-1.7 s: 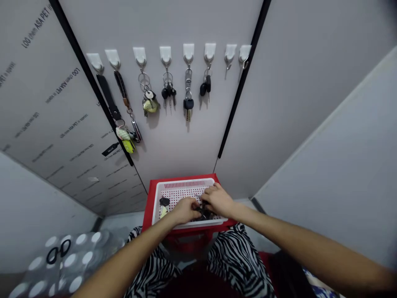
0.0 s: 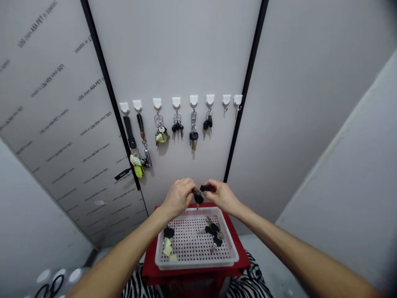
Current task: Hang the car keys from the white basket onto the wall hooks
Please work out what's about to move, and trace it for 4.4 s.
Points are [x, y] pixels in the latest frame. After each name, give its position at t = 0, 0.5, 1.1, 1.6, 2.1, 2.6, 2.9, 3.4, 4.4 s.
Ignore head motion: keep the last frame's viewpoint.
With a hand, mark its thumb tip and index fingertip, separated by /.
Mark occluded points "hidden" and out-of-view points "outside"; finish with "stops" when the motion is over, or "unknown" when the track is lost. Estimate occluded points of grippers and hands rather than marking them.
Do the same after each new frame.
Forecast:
ring of black and dark blue keys: [200, 195] [204, 188] [221, 139] [222, 117] [224, 122] stops
cluster of black and silver keys: [214, 233] [214, 233] [214, 233] [214, 233] [214, 233] [209, 227] [205, 203] [223, 159] [236, 119]
left hand: [191, 194]/[197, 193] [193, 185]/[199, 185] [218, 139]/[218, 125] [226, 137]/[226, 127] [206, 223]/[209, 214] [201, 232]/[207, 223] [208, 209]/[207, 201] [223, 171]/[222, 157] [211, 169]/[211, 159]
right hand: [205, 193]/[201, 190] [208, 184]/[208, 188] [225, 127]/[225, 128] [229, 108]/[229, 107] [219, 212]/[213, 208] [215, 226]/[212, 228] [212, 203]/[209, 201] [229, 153]/[227, 152] [245, 114]/[241, 115]

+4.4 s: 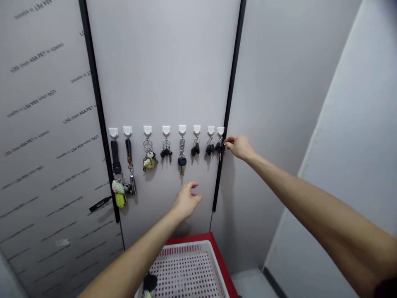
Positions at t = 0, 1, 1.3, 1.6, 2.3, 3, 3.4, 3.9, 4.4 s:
lime green key fob with black strap and charms: [118, 188] [118, 188] [115, 160] [112, 194] [88, 163] [128, 223] [158, 270] stops
black car fob with braided leather strap: [131, 169] [131, 169] [129, 159] [114, 158] [86, 137] hidden hidden hidden hidden
key bunch with pale yellow tags: [149, 159] [149, 159] [144, 158] [146, 157] [146, 213] [167, 243] [180, 262] [180, 262] hidden
bunch of small black-headed keys: [166, 152] [166, 152] [166, 152] [166, 152] [166, 152] [166, 152] [171, 149] [167, 134] [167, 129]
black key with silver clip: [182, 159] [182, 159] [182, 159] [182, 159] [182, 159] [181, 157] [189, 140] [183, 185] hidden
left hand: [199, 198]/[198, 186] [136, 179]/[125, 166] [131, 174]/[112, 166] [115, 152]/[114, 158] [84, 122]/[87, 120] [176, 263]/[180, 240] [168, 152]/[167, 152] [162, 124]/[165, 125] [161, 121]/[164, 124]
right hand: [227, 144]/[224, 144] [168, 183]/[166, 171] [141, 164]/[147, 155] [150, 140]/[147, 146] [152, 186]/[156, 194] [179, 159]/[181, 156] [191, 129]/[188, 134] [179, 174]/[180, 179] [198, 267]/[190, 274]

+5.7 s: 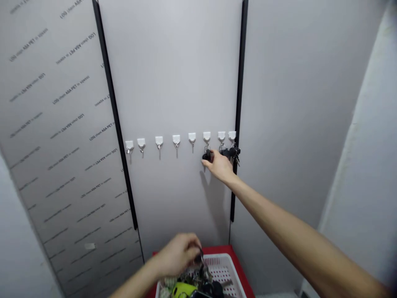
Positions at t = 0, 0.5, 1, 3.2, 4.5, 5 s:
pair of black keys on a ring: [207, 156] [208, 141] [212, 145] hidden hidden hidden
left hand: [197, 251]/[202, 254] [195, 238]/[198, 231] [213, 149]/[207, 139] [198, 293]/[197, 288] [166, 222]/[173, 250] [170, 201]/[174, 231]
right hand: [206, 160]/[209, 154] [209, 137]/[212, 141] [213, 138]/[215, 146] [233, 157]/[233, 161] [205, 209]/[208, 235] [197, 195]/[194, 221]

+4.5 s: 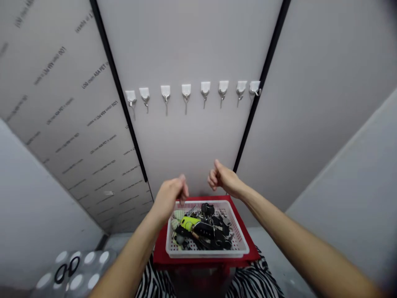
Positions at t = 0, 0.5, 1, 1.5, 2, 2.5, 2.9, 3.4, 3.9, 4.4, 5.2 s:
lime green key fob with black strap and charms: [187, 223] [187, 223] [188, 224] [193, 228] [190, 195] [185, 186] [189, 206] [175, 198] [157, 196] [154, 177] [129, 178]
left hand: [179, 171]/[187, 194] [182, 154]/[187, 179] [187, 231]/[187, 226] [191, 231]/[195, 224] [191, 192]/[189, 185] [172, 183]/[172, 181] [180, 190]/[187, 193] [176, 181]/[178, 182] [140, 167]/[145, 166] [149, 176]/[139, 155] [127, 145]/[135, 147]
right hand: [217, 163]/[218, 184] [210, 150]/[206, 173] [197, 235]/[197, 227] [213, 222]/[211, 223] [195, 222]/[187, 211] [202, 191]/[204, 191] [196, 198]/[194, 200] [185, 188]/[179, 182] [165, 204]/[163, 207] [158, 163]/[163, 169] [130, 138]/[136, 132]

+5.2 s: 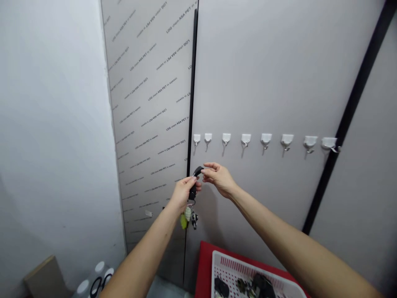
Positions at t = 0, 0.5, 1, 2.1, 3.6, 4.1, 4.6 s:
lime green key fob with black strap and charms: [190, 207] [193, 189] [196, 183] [189, 184] stops
black car fob with braided leather strap: outside outside outside outside [267, 290] [281, 269] [254, 255]
left hand: [198, 177]/[200, 180] [200, 153]/[202, 159] [197, 148]/[200, 152] [245, 292]/[249, 278] unknown
right hand: [201, 173]/[203, 168] [196, 148]/[199, 148] [198, 142]/[196, 143] [267, 295]/[261, 277] [267, 286]/[270, 291] [290, 271]/[290, 271] [270, 282]/[277, 283]

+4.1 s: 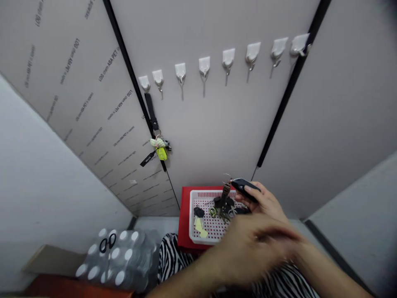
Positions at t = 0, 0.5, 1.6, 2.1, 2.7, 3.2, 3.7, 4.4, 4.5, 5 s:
black car fob with braided leather strap: [239, 187] [217, 185] [170, 119] [167, 118] [168, 122] stops
black key with silver clip: hidden hidden hidden hidden hidden hidden hidden [218, 190] [217, 190] [199, 167]
left hand: [241, 216]/[249, 216] [204, 178]/[205, 180] [167, 112]/[170, 115] [171, 131]/[167, 124] [215, 214]/[219, 203] [209, 199]/[211, 198] [211, 204]/[213, 202] [208, 183]/[206, 182] [207, 178]/[205, 177] [196, 145]/[194, 140]
right hand: [245, 186]/[246, 186] [230, 199]/[236, 198] [158, 95]/[156, 97] [166, 107]/[168, 111] [237, 217]/[234, 210] [253, 230]/[244, 216] [233, 210]/[234, 209] [222, 184]/[227, 191] [220, 185]/[223, 189] [198, 151]/[200, 153]

